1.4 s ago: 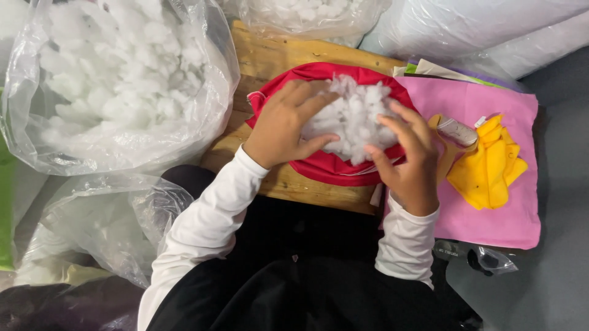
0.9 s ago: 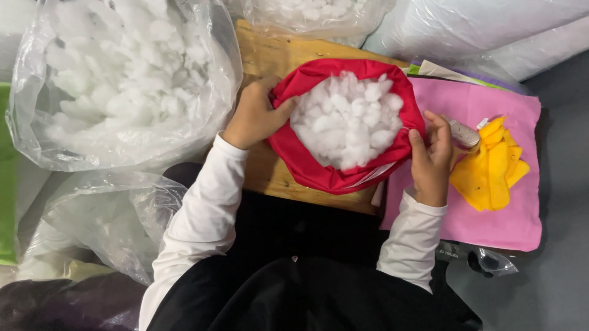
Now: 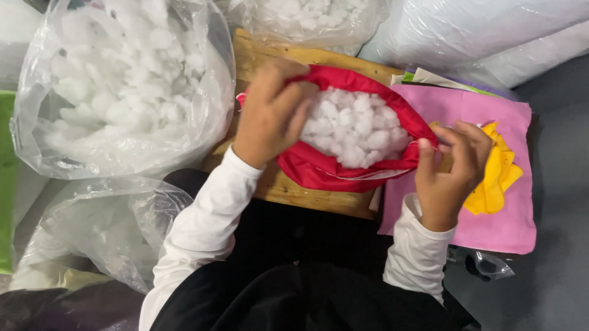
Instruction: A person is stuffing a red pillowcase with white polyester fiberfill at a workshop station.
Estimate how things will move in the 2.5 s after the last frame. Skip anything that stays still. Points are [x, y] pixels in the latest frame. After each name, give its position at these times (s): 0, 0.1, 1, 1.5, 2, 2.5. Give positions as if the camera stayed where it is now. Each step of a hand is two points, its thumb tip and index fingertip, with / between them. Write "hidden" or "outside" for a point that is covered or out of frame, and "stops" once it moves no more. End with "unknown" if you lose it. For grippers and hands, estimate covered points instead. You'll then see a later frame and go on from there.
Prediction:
red pillowcase: [344, 129] [337, 123] [337, 123] [337, 123] [339, 119] [347, 113]
clump of white fiberfill: [352, 126] [351, 126] [344, 120] [344, 119] [347, 117] [347, 108]
left hand: [307, 97]/[308, 89] [342, 131]/[347, 118] [333, 117]/[333, 90] [327, 124]/[330, 107] [315, 101]/[311, 91] [261, 81]/[274, 56]
right hand: [424, 136]/[435, 129] [355, 152]/[361, 133] [359, 129]/[359, 113] [358, 127]/[356, 103] [420, 124]/[427, 116] [444, 120]/[445, 115]

